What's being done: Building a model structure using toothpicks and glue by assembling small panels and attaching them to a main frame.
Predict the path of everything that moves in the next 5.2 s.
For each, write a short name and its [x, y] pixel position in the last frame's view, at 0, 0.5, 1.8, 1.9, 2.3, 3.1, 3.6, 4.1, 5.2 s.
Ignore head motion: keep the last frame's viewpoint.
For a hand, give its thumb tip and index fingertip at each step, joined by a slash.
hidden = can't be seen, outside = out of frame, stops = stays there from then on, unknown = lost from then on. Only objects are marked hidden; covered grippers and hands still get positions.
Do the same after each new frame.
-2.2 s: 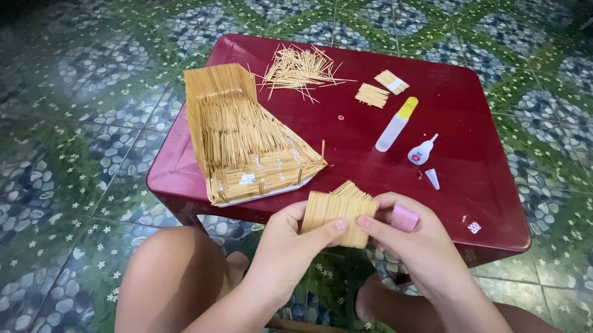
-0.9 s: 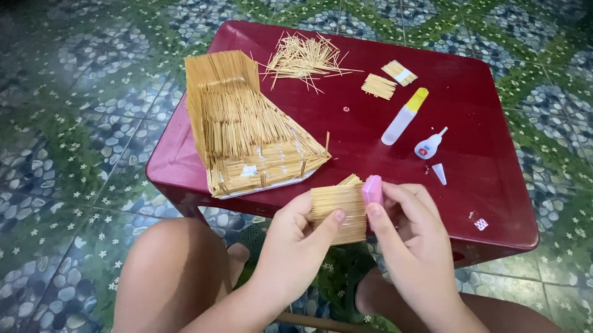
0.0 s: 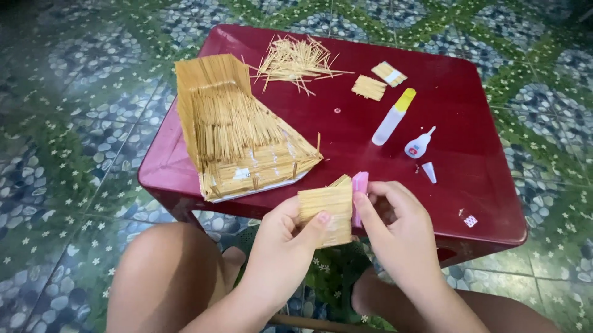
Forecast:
small pink block: [359, 198] [354, 205] [351, 205] [354, 207] [347, 213] [352, 208] [354, 206] [365, 196] [353, 202]
left hand: [325, 221]/[335, 201] [321, 222]/[332, 204] [318, 218]/[330, 200] [318, 216]/[329, 198] [316, 217]/[327, 199] [315, 213]/[327, 198] [318, 213]/[330, 203] [323, 217]/[330, 200] [323, 219]/[329, 203]
right hand: [359, 202]/[356, 196] [357, 208]/[351, 205] [352, 210]/[354, 215] [354, 211]/[354, 214] [350, 217]/[350, 222] [352, 211]/[351, 215] [357, 212]/[354, 214] [369, 200]/[360, 192] [357, 215]/[357, 192]

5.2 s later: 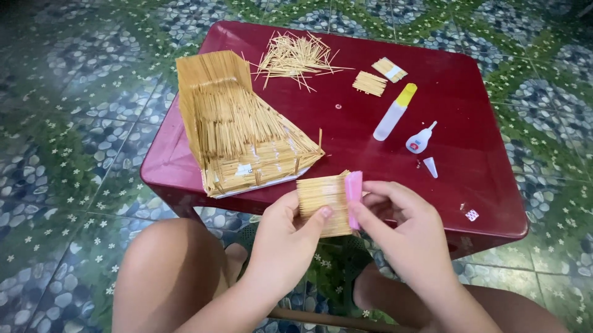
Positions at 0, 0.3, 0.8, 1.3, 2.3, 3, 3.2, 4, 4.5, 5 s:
square toothpick panel: [325, 206] [326, 207] [326, 209] [331, 208] [337, 199] [338, 200] [335, 205] [332, 203] stops
small pink block: [354, 198] [354, 199] [362, 192] [364, 191] [369, 189] [368, 191] [364, 193] [355, 195] [370, 183] [359, 189]
left hand: [324, 215]/[330, 199] [325, 216]/[332, 199] [326, 217]/[333, 201] [329, 218]/[335, 199] [313, 200]/[336, 190] [329, 219]/[336, 186] [332, 217]/[339, 192] [325, 209]/[339, 192] stops
right hand: [358, 211]/[358, 187] [357, 211]/[357, 189] [362, 207]/[361, 185] [363, 207]/[363, 187] [373, 192]/[363, 178] [373, 194]/[362, 182] [370, 197]/[360, 183] [351, 213]/[361, 184] [367, 196]/[369, 178] [359, 206]/[361, 182]

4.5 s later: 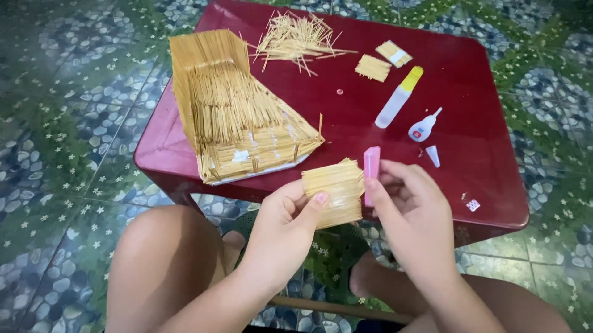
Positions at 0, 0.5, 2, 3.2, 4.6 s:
small pink block: [371, 174] [359, 180] [360, 179] [359, 184] [361, 186]
right hand: [368, 188]/[370, 169] [359, 198]/[361, 173] [360, 195]/[362, 173] [358, 200]/[358, 180] [366, 194]/[351, 177]

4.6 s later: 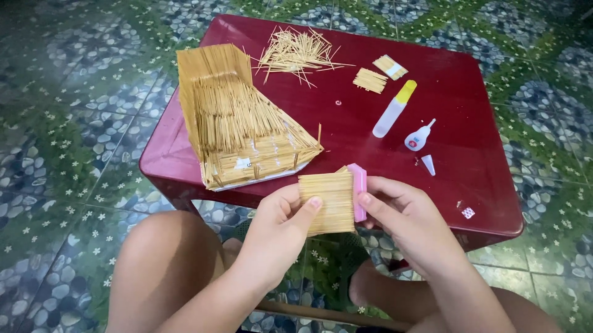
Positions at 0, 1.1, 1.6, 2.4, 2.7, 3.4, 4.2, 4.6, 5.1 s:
square toothpick panel: [327, 203] [322, 206] [322, 202] [322, 202] [320, 201] [317, 197] [319, 189] [325, 190] [335, 192]
small pink block: [359, 192] [358, 187] [363, 187] [359, 188] [358, 188] [352, 194] [402, 186] [400, 180] [400, 180]
left hand: [316, 204]/[332, 194] [313, 207]/[329, 193] [312, 205]/[327, 191] [312, 205]/[327, 191] [312, 204]/[327, 190] [307, 200]/[320, 183] [315, 205]/[322, 177] [319, 205]/[323, 179] [325, 207]/[326, 187]
right hand: [363, 200]/[348, 183] [353, 202]/[351, 182] [355, 202]/[349, 185] [354, 204]/[350, 187] [352, 204]/[349, 189] [349, 208]/[345, 195] [402, 199]/[408, 190] [392, 180]/[400, 176] [352, 212]/[348, 208]

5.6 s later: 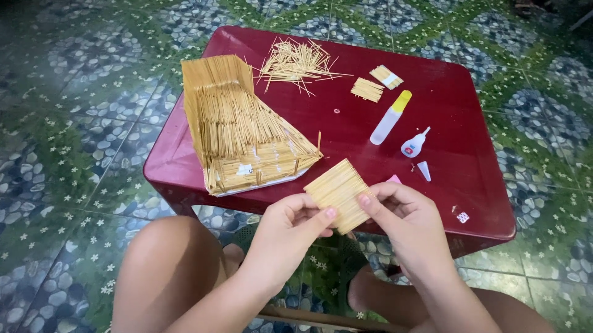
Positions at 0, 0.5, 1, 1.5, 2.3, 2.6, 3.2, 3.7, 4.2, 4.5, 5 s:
square toothpick panel: [340, 196] [342, 203] [342, 204] [342, 206] [346, 214] [346, 222] [345, 224] [336, 211] [335, 206] [336, 206] [340, 201]
left hand: [329, 214]/[333, 210] [339, 225]/[341, 215] [341, 228]/[343, 214] [343, 231]/[344, 214] [344, 233]/[344, 221] [346, 246]/[352, 232] [350, 248]/[355, 233] [349, 235]/[343, 210] [337, 224]/[332, 204] stops
right hand: [365, 200]/[360, 198] [363, 202]/[358, 196] [360, 204]/[357, 206] [361, 205]/[358, 203] [356, 214]/[346, 206] [352, 223]/[346, 219] [351, 230]/[344, 225] [359, 229]/[359, 222] [349, 231]/[349, 222] [348, 232]/[344, 225] [347, 228]/[344, 223]

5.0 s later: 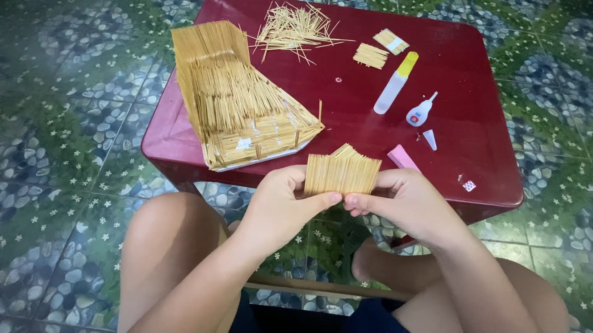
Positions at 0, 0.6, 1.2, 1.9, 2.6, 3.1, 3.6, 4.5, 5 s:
left hand: [336, 199]/[333, 176] [337, 198]/[334, 174] [334, 196]/[335, 174] [337, 195]/[333, 170] [333, 180]/[339, 168] [330, 179]/[336, 164] [329, 177]/[335, 163] [332, 179]/[331, 158] [315, 176]/[309, 146]
right hand: [349, 202]/[347, 198] [346, 200]/[347, 200] [348, 200]/[348, 199] [349, 199]/[347, 193] [360, 182]/[354, 175] [371, 170]/[362, 172] [367, 173]/[361, 175] [364, 177]/[360, 162] [365, 198]/[348, 168]

